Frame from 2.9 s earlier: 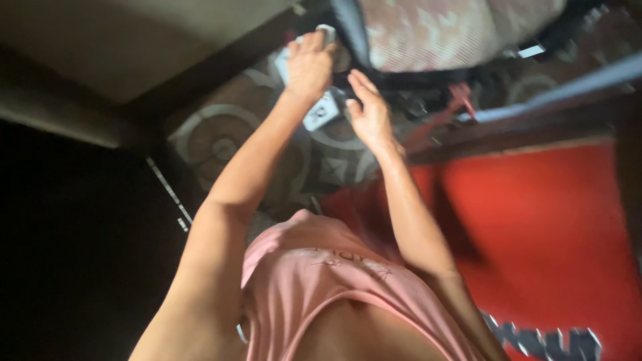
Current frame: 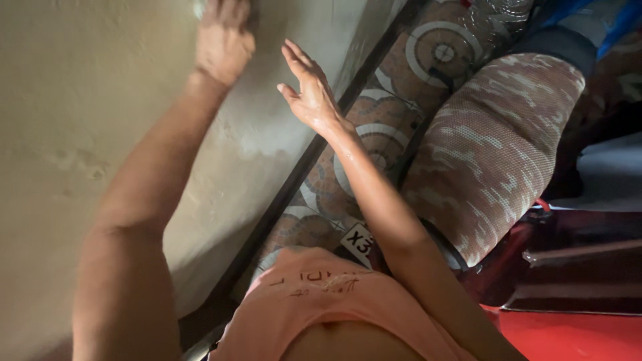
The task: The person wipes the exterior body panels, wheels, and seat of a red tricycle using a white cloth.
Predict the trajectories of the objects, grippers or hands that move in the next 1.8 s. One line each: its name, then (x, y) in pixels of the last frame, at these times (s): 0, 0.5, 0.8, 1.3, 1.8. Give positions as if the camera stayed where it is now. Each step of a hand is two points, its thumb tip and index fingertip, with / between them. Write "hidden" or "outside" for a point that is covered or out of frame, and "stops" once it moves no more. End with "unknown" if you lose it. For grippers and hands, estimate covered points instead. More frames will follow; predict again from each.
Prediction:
white cloth: (203, 8) (238, 29) (255, 39) (265, 39) (295, 110)
right hand: (281, 86)/(283, 43) (300, 94)/(305, 55) (308, 107)/(311, 71) (332, 122)/(332, 91) (360, 112)/(369, 86)

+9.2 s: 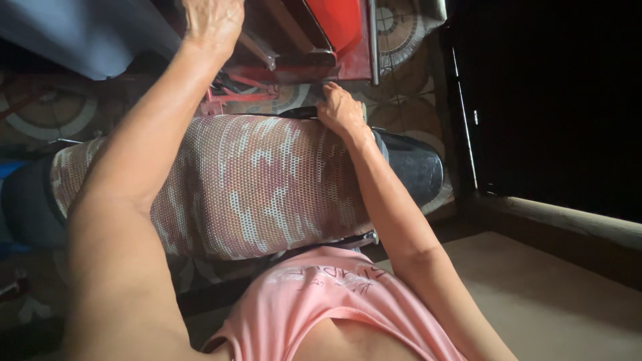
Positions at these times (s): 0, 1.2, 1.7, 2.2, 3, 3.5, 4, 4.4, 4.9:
right hand: (320, 103)/(326, 85) (319, 99)/(323, 81) (323, 101)/(315, 73) (377, 147)/(373, 121) (484, 137)/(488, 97) (460, 120)/(460, 63) (407, 55)/outside outside outside

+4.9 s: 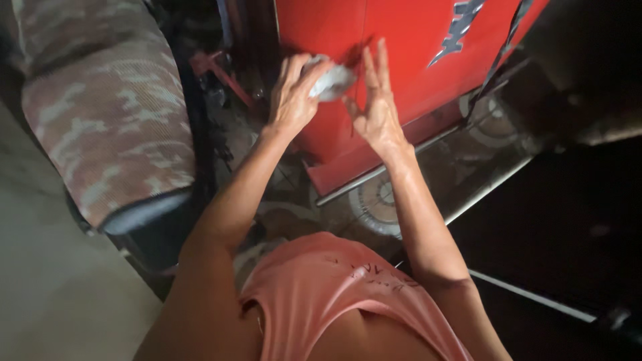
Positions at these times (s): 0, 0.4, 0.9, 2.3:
white cloth: (330, 80) (304, 36) (332, 51) (375, 19)
left hand: (311, 91)/(329, 65) (298, 41)/(280, 15) (322, 54)/(312, 18) (365, 17)/outside
right hand: (350, 103)/(365, 49) (363, 76)/(392, 7) (378, 82)/(392, 8) (373, 65)/(383, 2)

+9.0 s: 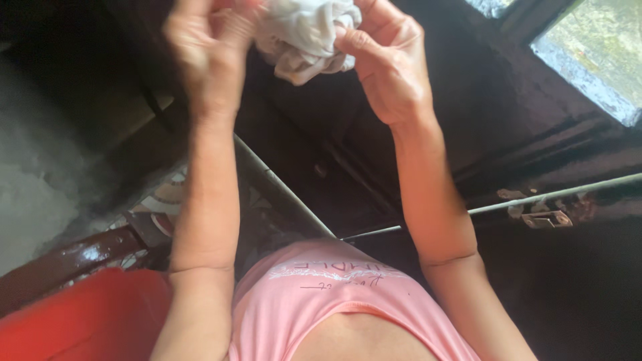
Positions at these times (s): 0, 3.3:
right hand: (340, 34)/(334, 2) outside

